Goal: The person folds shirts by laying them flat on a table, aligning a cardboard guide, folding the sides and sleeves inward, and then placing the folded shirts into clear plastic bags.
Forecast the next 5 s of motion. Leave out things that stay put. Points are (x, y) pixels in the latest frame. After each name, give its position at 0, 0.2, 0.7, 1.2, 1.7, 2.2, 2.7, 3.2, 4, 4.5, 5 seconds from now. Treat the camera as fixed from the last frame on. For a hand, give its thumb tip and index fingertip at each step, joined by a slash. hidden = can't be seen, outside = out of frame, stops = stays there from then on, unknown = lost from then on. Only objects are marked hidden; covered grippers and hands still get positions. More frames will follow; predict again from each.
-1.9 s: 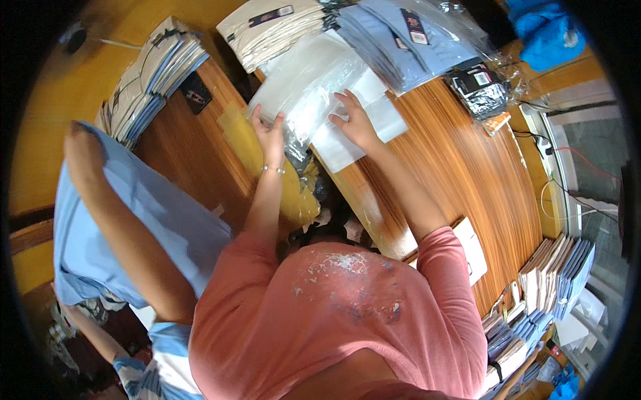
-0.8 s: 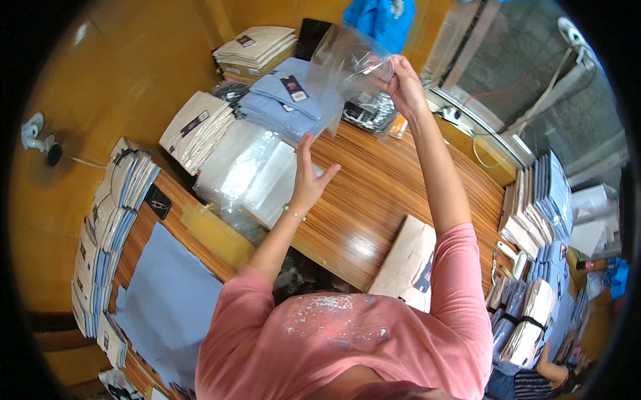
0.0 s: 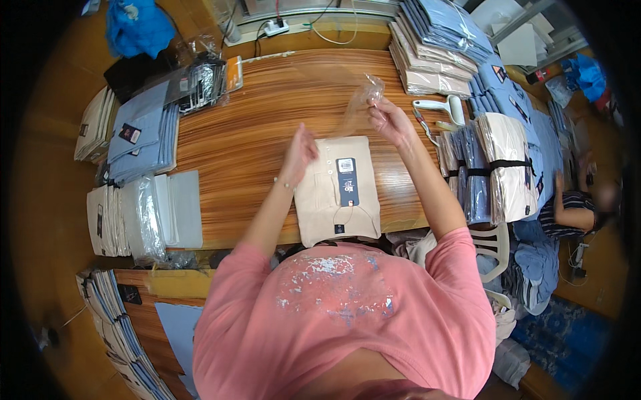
folded beige shirt with navy tag: (337, 190) (337, 190) (337, 190) (337, 190) (337, 190) (337, 190) (337, 190) (337, 190) (322, 139) stops
clear plastic bag: (346, 90) (360, 82) (297, 104) (319, 112) (330, 124) (324, 125) (319, 122) (326, 163) (325, 147) stops
left hand: (306, 128)/(321, 140) (320, 126)/(359, 136) (313, 120)/(317, 110) (305, 135)/(309, 134) (296, 136)/(296, 132) (298, 147)/(297, 145) (293, 148)/(290, 142) (301, 211)/(300, 205) (330, 203)/(324, 174) (350, 194)/(347, 191) (361, 203)/(357, 200)
right hand: (374, 101)/(370, 94) (392, 101)/(383, 93) (335, 124)/(337, 114) (362, 125)/(357, 124) (365, 129)/(361, 130) (361, 138)/(362, 140) (358, 141)/(361, 140) (372, 202)/(376, 201) (361, 188)/(361, 192) (344, 217)/(338, 205) (333, 185)/(340, 162)

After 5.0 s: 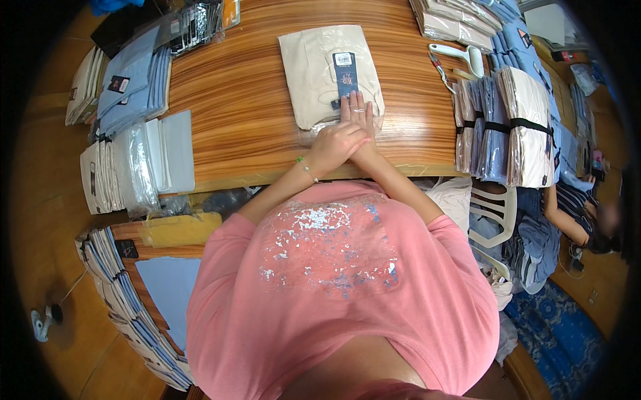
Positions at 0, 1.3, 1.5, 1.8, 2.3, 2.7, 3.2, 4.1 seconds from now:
folded beige shirt with navy tag: (330, 76) (329, 72) (328, 74) (329, 77) (337, 62) (339, 59) (339, 56) (338, 52)
clear plastic bag: (330, 80) (331, 79) (332, 85) (331, 80) (338, 70) (339, 72) (337, 65) (337, 63)
left hand: (367, 142)/(363, 138) (351, 105)/(349, 84) (354, 113)/(351, 88) (341, 120)/(335, 87) (348, 107)/(367, 111) (339, 128)/(339, 125) (347, 126)/(348, 111) (350, 128)/(350, 106)
right hand: (337, 122)/(346, 97) (366, 160)/(350, 142) (391, 127)/(388, 119) (355, 103)/(350, 100) (372, 89)/(377, 75) (354, 111)/(348, 101) (352, 98)/(338, 83) (351, 92)/(337, 76)

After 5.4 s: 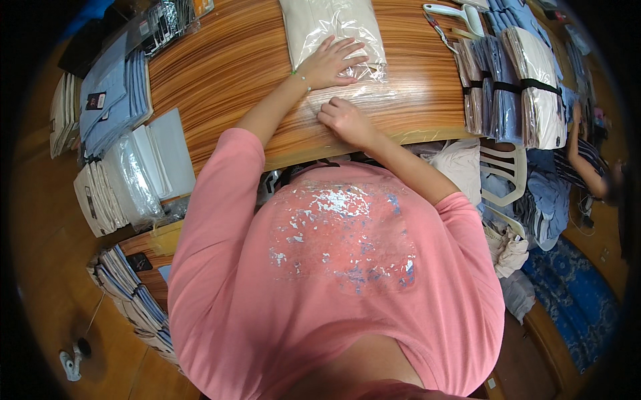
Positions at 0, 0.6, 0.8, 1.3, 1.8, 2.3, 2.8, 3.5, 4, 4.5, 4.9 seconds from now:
clear plastic bag: (337, 45) (336, 43) (336, 45) (335, 42) (334, 42) (333, 41) (335, 41) (335, 44) (333, 47) (332, 39) (329, 30)
right hand: (328, 121)/(326, 117) (318, 123)/(315, 116) (319, 131)/(314, 126) (356, 105)/(355, 100) (363, 112)/(362, 108) (370, 136)/(366, 129) (391, 101)/(387, 97) (411, 103)/(406, 93) (387, 81)/(381, 75) (379, 71)/(381, 69) (375, 38)/(373, 42)

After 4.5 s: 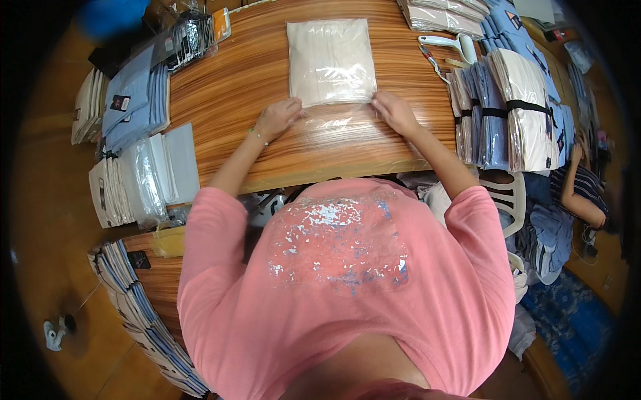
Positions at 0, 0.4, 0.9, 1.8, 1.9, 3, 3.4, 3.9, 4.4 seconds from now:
folded beige shirt with navy tag: (330, 62) (331, 61) (339, 56) (336, 54) (335, 54) (335, 47) (331, 50) (324, 34) (323, 24)
clear plastic bag: (333, 72) (331, 63) (339, 58) (335, 55) (334, 55) (334, 48) (331, 51) (324, 35) (323, 24)
left hand: (300, 111)/(297, 106) (295, 74)/(300, 77) (299, 57)/(298, 59) (307, 57)/(300, 57) (306, 57)/(300, 56) (328, 73)/(328, 56) (318, 73)/(315, 53) (301, 84)/(298, 63) (275, 43)/(272, 33)
right hand: (374, 103)/(377, 101) (372, 72)/(372, 75) (371, 69)/(368, 67) (369, 61)/(377, 60) (368, 61)/(376, 60) (328, 77)/(336, 56) (352, 77)/(367, 54) (366, 70)/(364, 57) (371, 29)/(371, 16)

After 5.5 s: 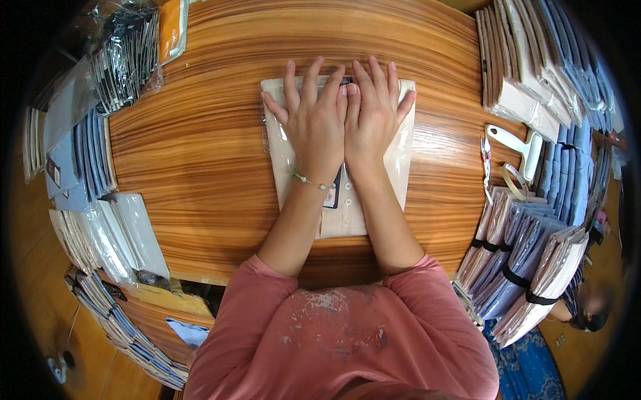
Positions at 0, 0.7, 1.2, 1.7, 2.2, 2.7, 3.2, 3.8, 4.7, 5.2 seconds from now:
folded beige shirt with navy tag: (339, 156) (339, 145) (340, 151) (339, 138) (332, 136) (348, 224) (298, 203) (241, 166) hidden hidden
clear plastic bag: (339, 156) (339, 145) (340, 151) (339, 138) (332, 136) (348, 224) (298, 203) (241, 166) hidden hidden
left hand: (344, 89)/(343, 69) (331, 79)/(331, 61) (325, 90)/(308, 65) (324, 82)/(309, 57) (317, 94)/(309, 63) (282, 210)/(317, 193) (240, 217)/(261, 204) (193, 204)/(198, 179) (32, 160)/(30, 168) unknown
right hand: (349, 85)/(356, 66) (351, 74)/(357, 56) (332, 99)/(341, 69) (335, 87)/(345, 60) (359, 85)/(376, 55) (420, 212)/(393, 193) (344, 199)/(335, 186) (295, 180)/(296, 165) (259, 150)/(260, 119) (253, 152)/(255, 124)

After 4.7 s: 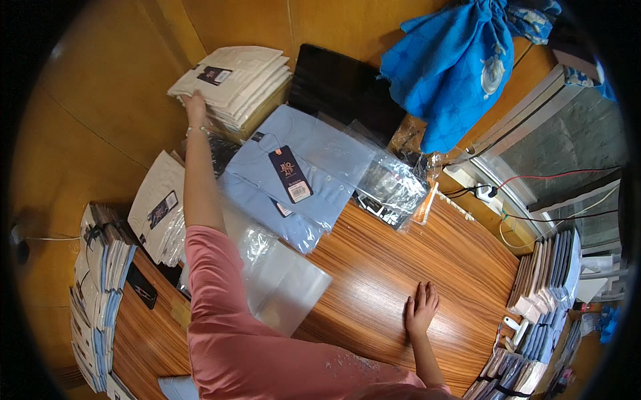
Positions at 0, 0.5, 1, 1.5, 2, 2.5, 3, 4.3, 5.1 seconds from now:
folded beige shirt with navy tag: (226, 73) (250, 69) (250, 69) hidden hidden hidden hidden hidden hidden
clear plastic bag: (226, 73) (250, 69) (250, 69) hidden hidden hidden hidden hidden hidden
left hand: (202, 88)/(187, 86) (215, 76)/(182, 96) (448, 388)/(470, 379) outside outside outside outside outside outside
right hand: (412, 298)/(423, 283) (411, 298)/(422, 285) (402, 370)/(397, 366) outside outside outside outside outside outside

